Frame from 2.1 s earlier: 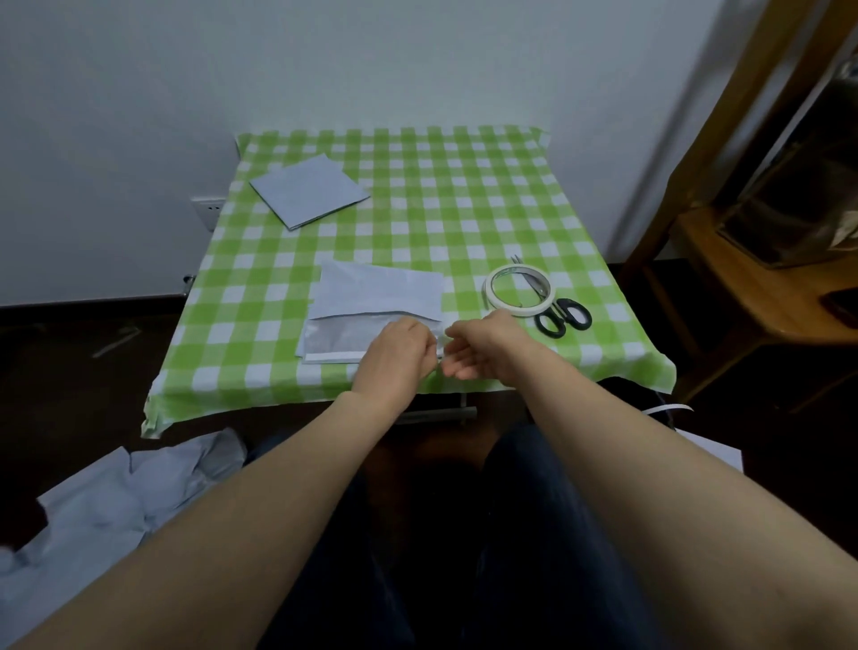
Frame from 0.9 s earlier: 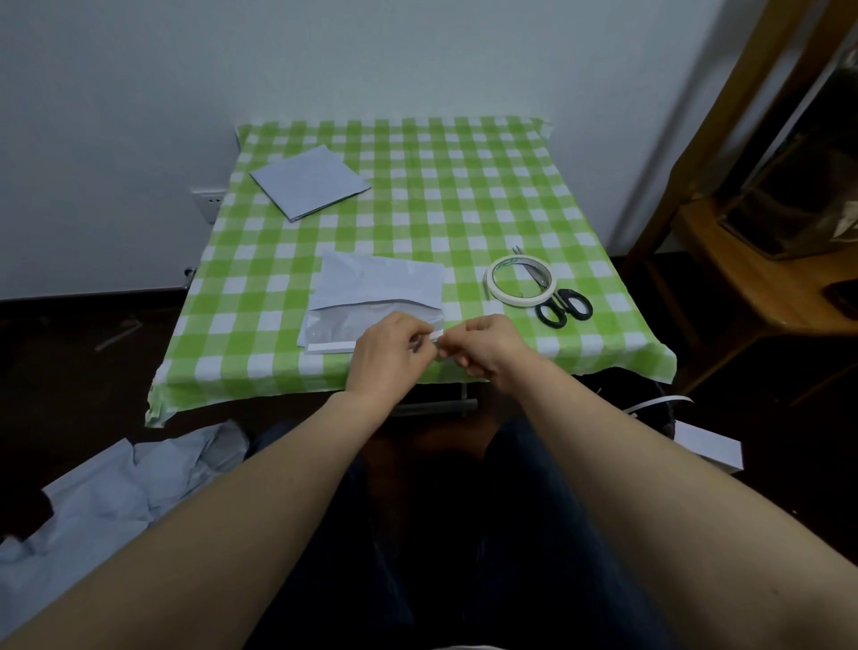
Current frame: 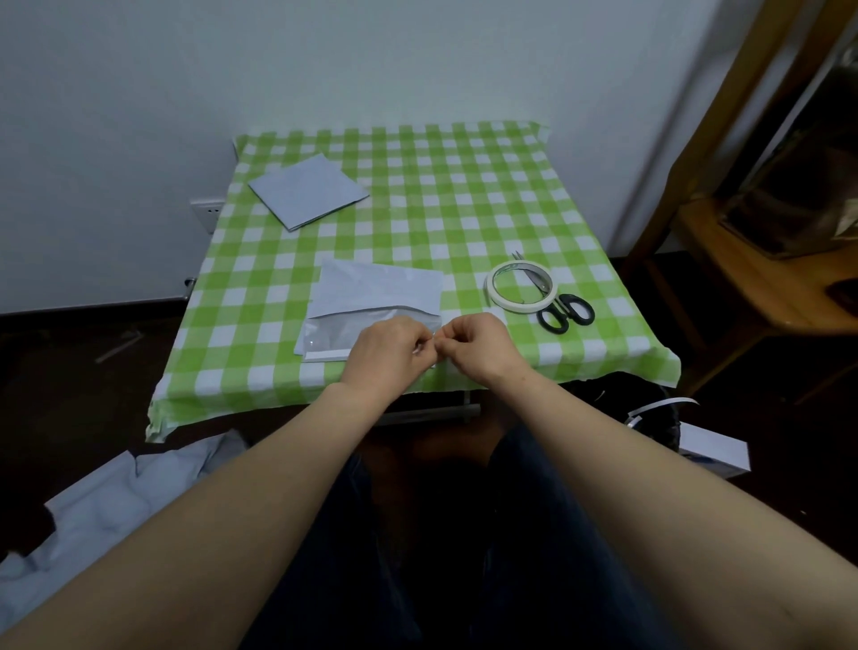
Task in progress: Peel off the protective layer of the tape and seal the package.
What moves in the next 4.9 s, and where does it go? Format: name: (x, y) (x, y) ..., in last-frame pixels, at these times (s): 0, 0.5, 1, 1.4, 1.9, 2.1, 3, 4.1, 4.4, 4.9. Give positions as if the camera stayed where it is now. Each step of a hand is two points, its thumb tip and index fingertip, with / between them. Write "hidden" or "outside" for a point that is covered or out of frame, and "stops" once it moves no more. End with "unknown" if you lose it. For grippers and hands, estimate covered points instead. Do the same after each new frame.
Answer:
white plastic mailer bag: (371, 307) (372, 307) (373, 309) (373, 308) (377, 310) (376, 311) (375, 313) (365, 314) (375, 315) (392, 315)
white tape backing strip: (345, 354) (343, 355) (345, 357) (341, 355) (395, 337) (398, 337) (334, 342) (241, 304) (301, 281) (388, 356)
left hand: (432, 342)/(429, 344) (424, 338)/(427, 340) (429, 339)/(429, 343) (417, 331)/(421, 337) (370, 326)/(383, 338) (373, 326)/(386, 338) (263, 329)/(273, 333) (203, 307)/(198, 281) (282, 268)/(287, 264) (369, 311)/(383, 312)
right hand: (438, 342)/(434, 351) (439, 336)/(436, 345) (437, 336)/(433, 342) (440, 336)/(438, 347) (457, 348)/(465, 368) (456, 332)/(442, 306) (419, 356)/(410, 352) (408, 355)/(401, 320) (412, 294)/(388, 288) (442, 338)/(424, 314)

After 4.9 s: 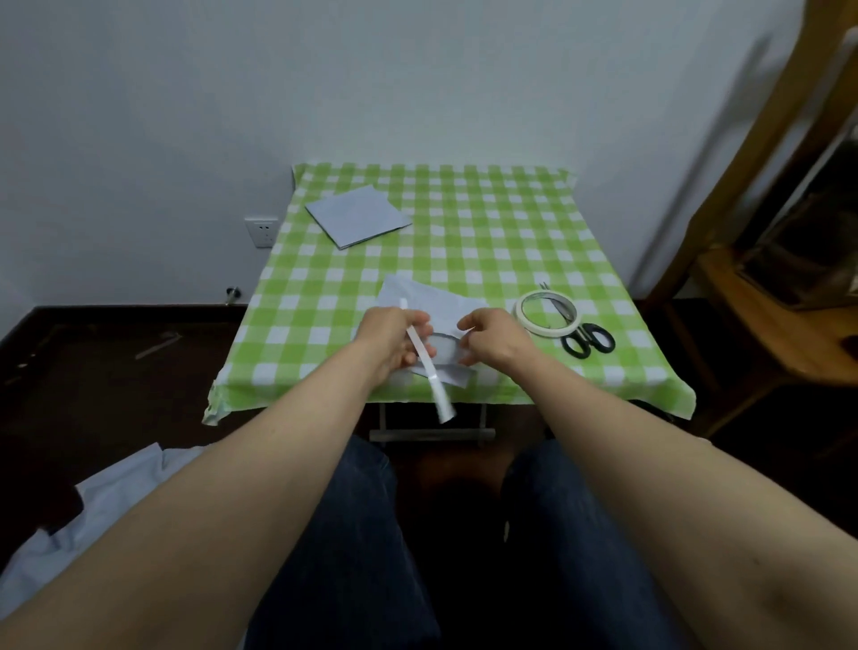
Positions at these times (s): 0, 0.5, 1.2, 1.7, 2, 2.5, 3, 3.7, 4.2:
white tape backing strip: (428, 363) (436, 391) (519, 335) (766, 337) (716, 372) hidden hidden hidden hidden
left hand: (415, 322)/(427, 323) (425, 345)/(436, 350) (447, 288)/(462, 316) (673, 291)/(676, 310) (707, 297)/(715, 312) (693, 303)/(705, 320) (645, 294)/(654, 308) (376, 338)/(392, 319) (364, 358)/(369, 305)
right hand: (476, 352)/(459, 330) (483, 322)/(471, 320) (529, 318)/(526, 320) (782, 331)/(769, 332) (729, 367)/(722, 368) (685, 392)/(682, 391) (688, 321)/(680, 312) (474, 388)/(468, 358) (477, 345)/(474, 344)

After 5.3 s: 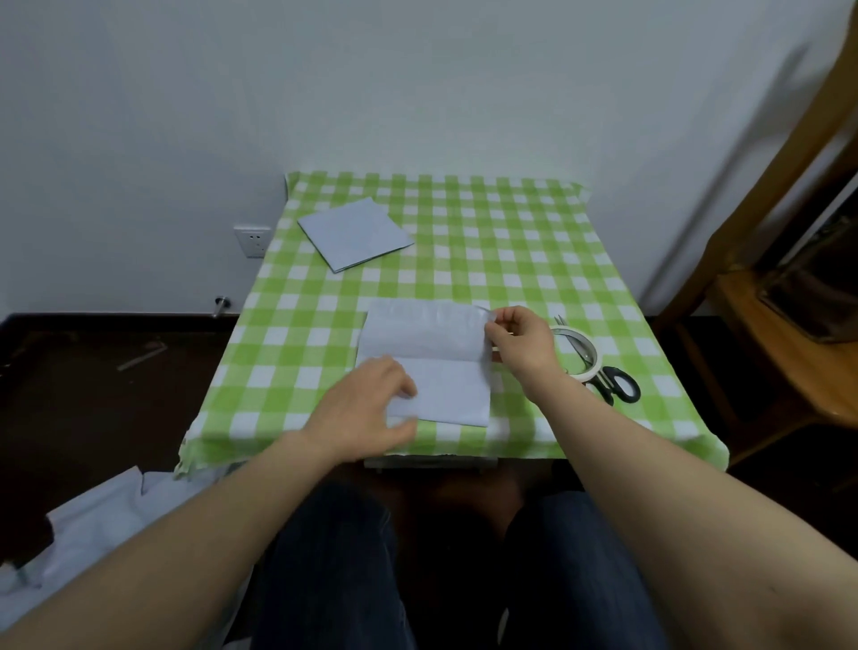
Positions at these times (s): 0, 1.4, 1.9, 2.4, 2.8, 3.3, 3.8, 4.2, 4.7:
white plastic mailer bag: (425, 360) (435, 380) (430, 382) (426, 384) (420, 377) (420, 384) stops
left hand: (415, 417)/(409, 393) (395, 358)/(387, 331) (378, 332)/(366, 307) (381, 344)/(382, 341) (376, 330)/(348, 309) (361, 347)/(341, 360) (359, 325)/(348, 350) (366, 335)/(370, 347) (369, 333)/(358, 360)
right hand: (491, 325)/(488, 321) (488, 338)/(493, 338) (494, 336)/(492, 337) (490, 336)/(489, 336) (481, 327)/(480, 336) (479, 337)/(477, 346) (476, 339)/(475, 348) (484, 338)/(485, 349) (484, 339)/(484, 348)

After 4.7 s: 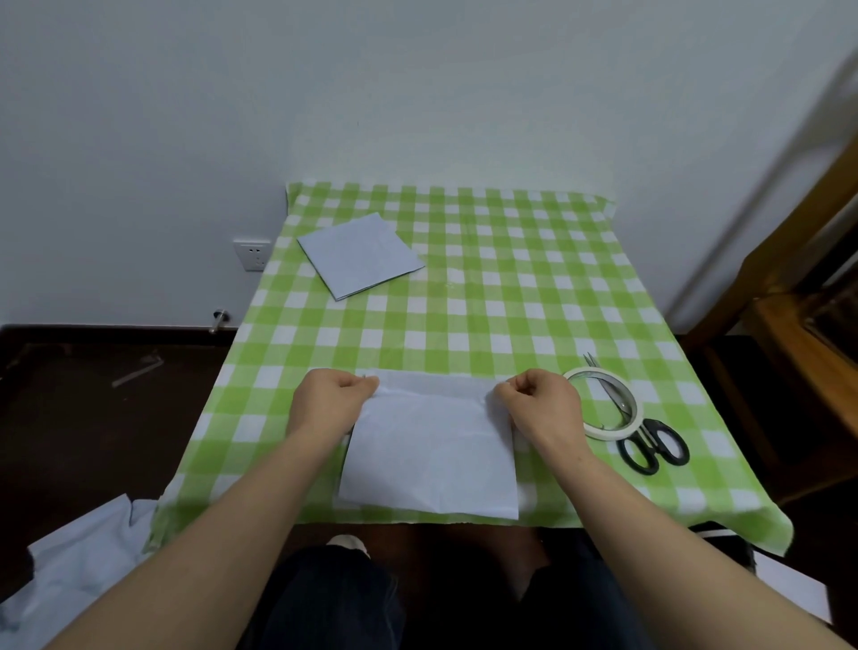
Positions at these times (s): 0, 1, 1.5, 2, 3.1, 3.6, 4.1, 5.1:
left hand: (373, 377)/(361, 407) (368, 375)/(360, 404) (369, 373)/(359, 401) (369, 376)/(357, 401) (368, 381)/(353, 399) stops

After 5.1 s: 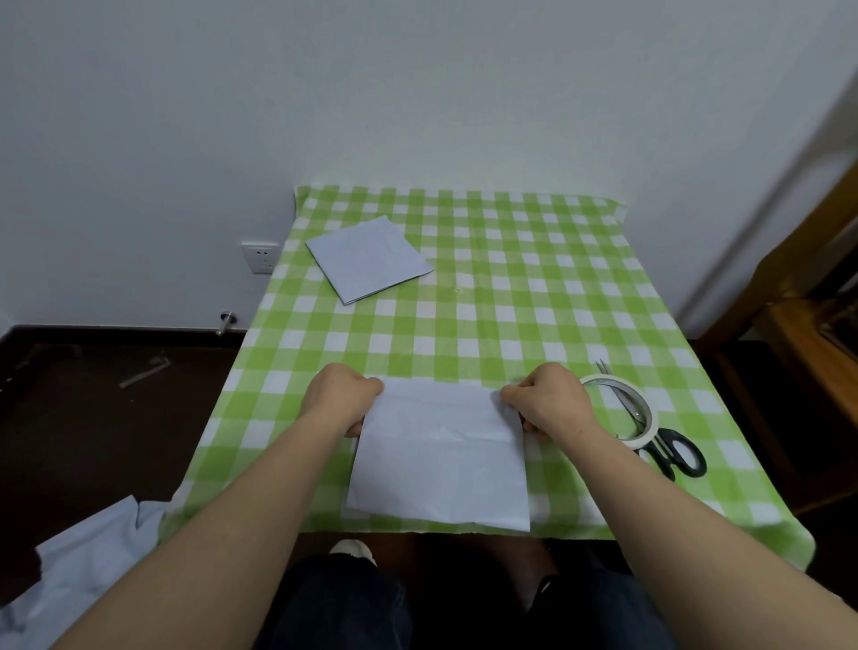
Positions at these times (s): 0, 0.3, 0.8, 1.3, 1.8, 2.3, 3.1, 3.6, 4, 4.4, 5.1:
left hand: (373, 388)/(360, 400) (371, 388)/(362, 401) (373, 386)/(364, 402) (370, 389)/(365, 401) (427, 395)/(434, 361) (426, 418)/(429, 370) (408, 408)/(400, 365) (397, 406)/(390, 366) (395, 406)/(384, 364) (412, 413)/(408, 368) (410, 413)/(408, 371)
right hand: (510, 394)/(524, 413) (512, 396)/(528, 404) (513, 394)/(526, 400) (532, 382)/(534, 370) (439, 408)/(437, 370) (439, 429)/(439, 379) (466, 407)/(477, 380) (484, 408)/(494, 384) (491, 406)/(502, 384) (470, 417)/(480, 383) (482, 418)/(488, 388)

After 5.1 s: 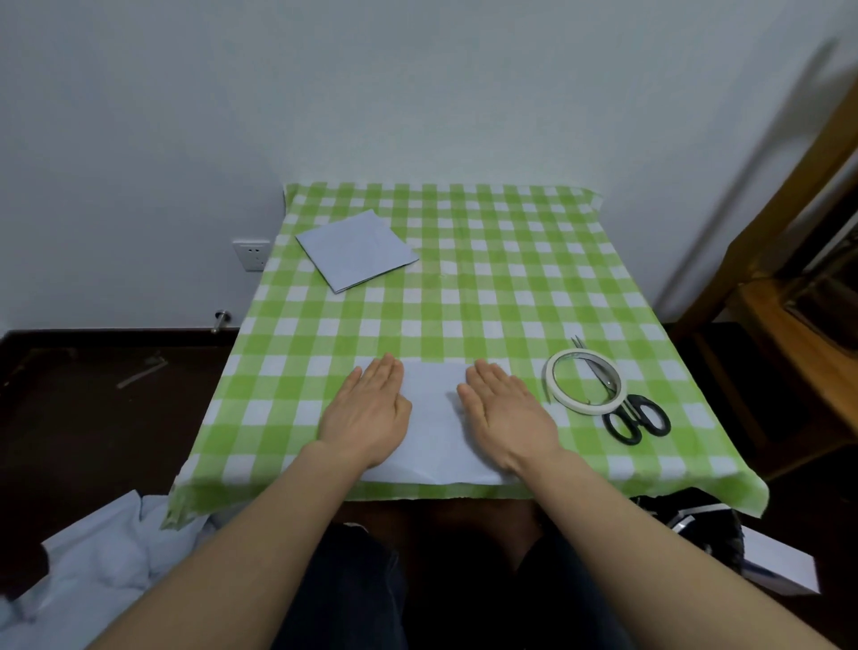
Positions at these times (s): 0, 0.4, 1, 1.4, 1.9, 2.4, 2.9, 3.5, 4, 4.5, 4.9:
white plastic mailer bag: (429, 421) (420, 418) (417, 420) (417, 426) (418, 424) (430, 445) stops
left hand: (399, 388)/(396, 351) (386, 386)/(381, 351) (395, 384)/(392, 334) (416, 368)/(417, 349) (419, 368)/(391, 389) (388, 378)/(396, 340) (386, 405)/(379, 370) (395, 404)/(387, 366) (413, 409)/(412, 371) (361, 412)/(357, 377) (404, 419)/(379, 355)
right hand: (465, 389)/(471, 364) (486, 385)/(494, 363) (466, 378)/(460, 351) (447, 379)/(447, 373) (466, 351)/(459, 353) (461, 363)/(468, 335) (461, 393)/(464, 372) (443, 393)/(450, 370) (413, 403)/(416, 379) (479, 391)/(482, 372) (451, 410)/(455, 360)

